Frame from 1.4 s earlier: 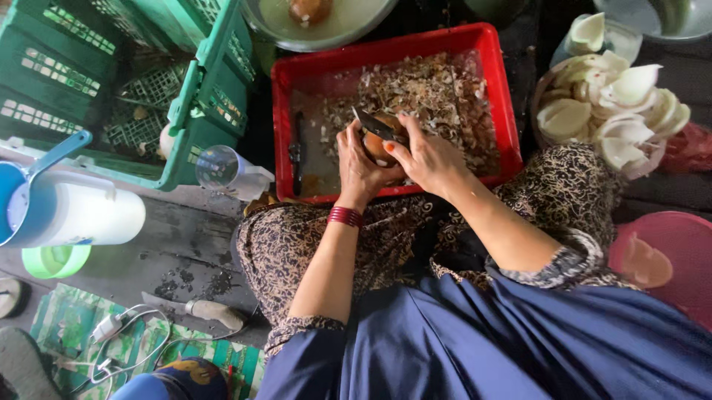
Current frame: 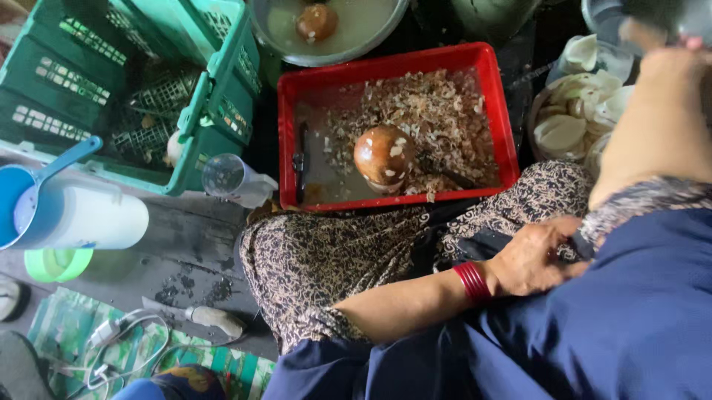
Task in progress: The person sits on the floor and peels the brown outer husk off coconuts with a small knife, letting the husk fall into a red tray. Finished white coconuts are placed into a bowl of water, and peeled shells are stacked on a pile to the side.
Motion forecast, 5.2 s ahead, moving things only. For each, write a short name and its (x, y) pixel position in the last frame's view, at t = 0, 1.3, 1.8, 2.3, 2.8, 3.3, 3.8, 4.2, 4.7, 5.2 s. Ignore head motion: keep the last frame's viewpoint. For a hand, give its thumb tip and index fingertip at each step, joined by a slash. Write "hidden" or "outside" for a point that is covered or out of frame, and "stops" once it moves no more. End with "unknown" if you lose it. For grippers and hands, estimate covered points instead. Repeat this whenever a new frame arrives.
small black-handled peeling knife: (447, 176) (447, 176) (447, 176) (447, 176) (447, 176) (447, 176) (447, 176) (440, 166) (433, 154) (433, 149)
large knife with pale handle: (643, 36) (445, 181) (424, 145) (441, 167) (428, 150) (425, 152) (426, 94) (442, 95) stops
left hand: (592, 268)/(593, 241) (405, 182)/(368, 125) (410, 178)/(351, 126) (406, 174)/(352, 127) (405, 177)/(358, 130) (404, 177)/(357, 131) stops
right hand: outside/(692, 24) (414, 125)/(404, 140) (422, 116)/(408, 138) (415, 124)/(414, 153) (416, 126)/(406, 140) (404, 141)/(398, 124) (434, 123)/(437, 86) (447, 170)/(439, 155) (452, 172)/(445, 149) (453, 167)/(444, 143)

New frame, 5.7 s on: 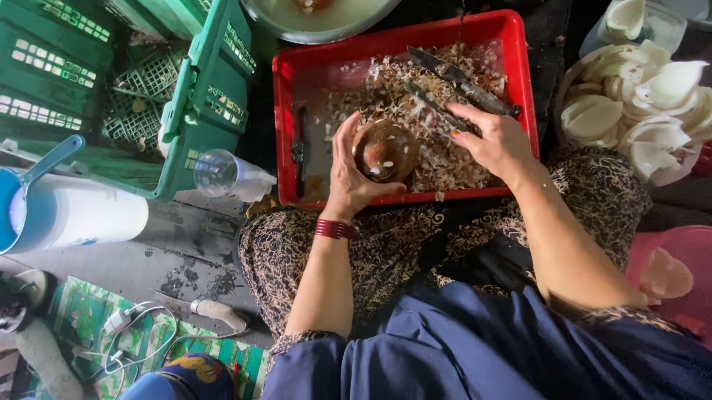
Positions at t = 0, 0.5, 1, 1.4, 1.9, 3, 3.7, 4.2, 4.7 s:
brown coconut: (385, 151) (388, 155) (396, 152) (388, 157) (390, 149) (387, 152) (400, 153) (392, 148) (388, 152)
small black-handled peeling knife: (441, 111) (426, 131) (398, 102) (395, 109) (392, 119) hidden (401, 99) (410, 93) (359, 148)
left hand: (406, 185)/(356, 115) (416, 178)/(360, 132) (424, 179)/(374, 127) (401, 163)/(375, 119) (422, 172)/(377, 123) (416, 159)/(384, 113) (401, 175)/(384, 128) (412, 178)/(375, 122) (405, 155)/(387, 115)
right hand: (455, 140)/(448, 115) (436, 143)/(436, 128) (417, 131)/(411, 132) (396, 142)/(395, 130) (401, 142)/(395, 137) (397, 145)/(400, 148) (402, 115)/(396, 120) (416, 126)/(408, 121) (393, 147)/(396, 148)

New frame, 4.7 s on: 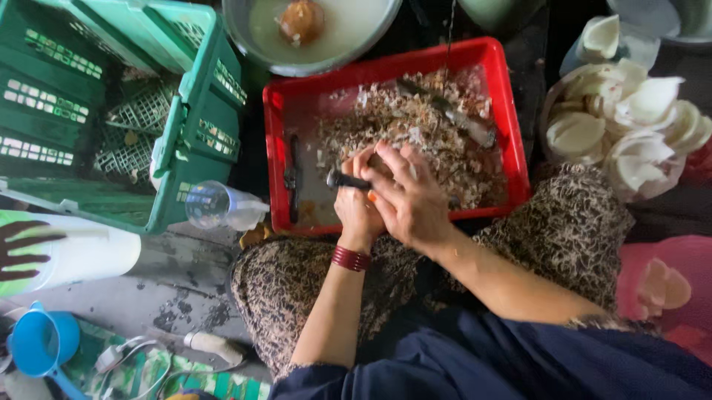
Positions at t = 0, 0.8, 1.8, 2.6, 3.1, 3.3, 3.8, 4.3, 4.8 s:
small black-handled peeling knife: (352, 181) hidden (382, 129) (398, 136) (387, 126) (390, 122) (392, 124) (391, 127) (354, 173)
left hand: (398, 180)/(379, 143) (409, 199)/(374, 147) (406, 200)/(376, 151) (407, 196)/(375, 151) (410, 194)/(375, 147) (411, 192)/(375, 141) (414, 193)/(368, 142) (408, 196)/(375, 149) (401, 174)/(378, 139)
right hand: (386, 174)/(389, 175) (395, 167)/(395, 168) (381, 143)/(383, 158) (393, 145)/(383, 152) (396, 140)/(388, 140) (400, 140)/(392, 139) (404, 137)/(391, 143) (397, 147)/(392, 166) (378, 174)/(378, 154)

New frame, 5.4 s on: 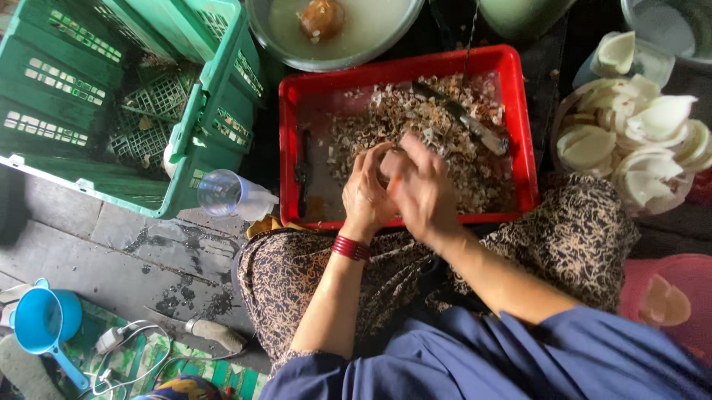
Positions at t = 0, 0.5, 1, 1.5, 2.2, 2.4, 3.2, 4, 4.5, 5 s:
brown coconut: (389, 172) (405, 175) (401, 174) (403, 175) (403, 175) (394, 179) (397, 174) (404, 176) (401, 170) (397, 169)
small black-handled peeling knife: hidden hidden (401, 131) (414, 126) (403, 125) (364, 177) (402, 128) (399, 129) (414, 126) (369, 171)
left hand: (410, 179)/(386, 139) (423, 202)/(391, 152) (425, 200)/(388, 149) (419, 202)/(386, 149) (415, 198)/(391, 152) (410, 181)/(393, 143) (417, 206)/(387, 153) (412, 208)/(394, 150) (421, 205)/(389, 146) (414, 177)/(395, 142)
right hand: (402, 163)/(404, 149) (410, 151)/(402, 164) (403, 145)/(401, 158) (422, 155)/(416, 165) (406, 145)/(394, 143) (396, 177)/(394, 160) (411, 151)/(398, 154) (409, 148)/(402, 158) (422, 153)/(414, 156) (398, 169)/(400, 172)

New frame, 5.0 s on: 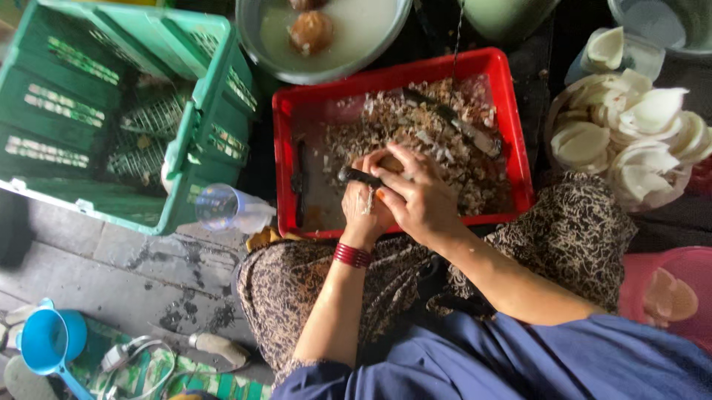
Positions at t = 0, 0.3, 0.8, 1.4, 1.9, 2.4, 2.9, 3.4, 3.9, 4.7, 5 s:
small black-handled peeling knife: (364, 178) (401, 138) (393, 133) (384, 160) (375, 183) (391, 134) (395, 144) (394, 128) (392, 132) (403, 155) (355, 178)
left hand: (409, 182)/(388, 147) (415, 204)/(386, 151) (415, 204)/(381, 152) (413, 193)/(380, 148) (404, 184)/(380, 144) (417, 200)/(382, 150) (411, 207)/(388, 153) (408, 199)/(380, 153) (409, 200)/(381, 156) (409, 192)/(377, 152) (404, 174)/(382, 145)
right hand: (392, 174)/(395, 177) (416, 142)/(404, 147) (400, 152)/(390, 153) (399, 173)/(397, 165) (396, 180)/(398, 178) (401, 154)/(394, 158) (410, 144)/(400, 152) (399, 145)/(391, 143) (394, 147)/(389, 146) (397, 154)/(391, 157) (384, 178)/(386, 161)

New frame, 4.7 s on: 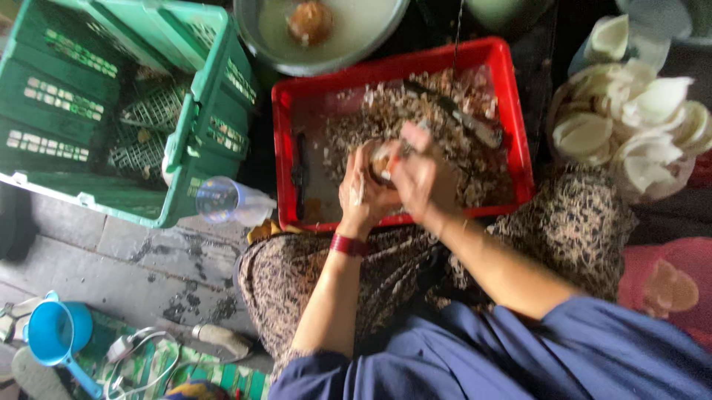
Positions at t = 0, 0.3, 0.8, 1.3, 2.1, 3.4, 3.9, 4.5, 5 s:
small black-handled peeling knife: (405, 148) (355, 172) (361, 168) (368, 164) (389, 136) (364, 153) (413, 123) (388, 124) hidden
left hand: (411, 186)/(378, 144) (405, 167)/(383, 138) (411, 172)/(376, 138) (405, 169)/(383, 135) (419, 188)/(383, 142) (411, 176)/(386, 145) (413, 190)/(377, 138) stops
right hand: (399, 146)/(393, 149) (385, 171)/(387, 154) (387, 163)/(384, 155) (390, 163)/(392, 155) (392, 153)/(390, 148) (393, 151)/(399, 150) (411, 148)/(409, 157) (401, 142)/(397, 142) (397, 153)/(391, 152)

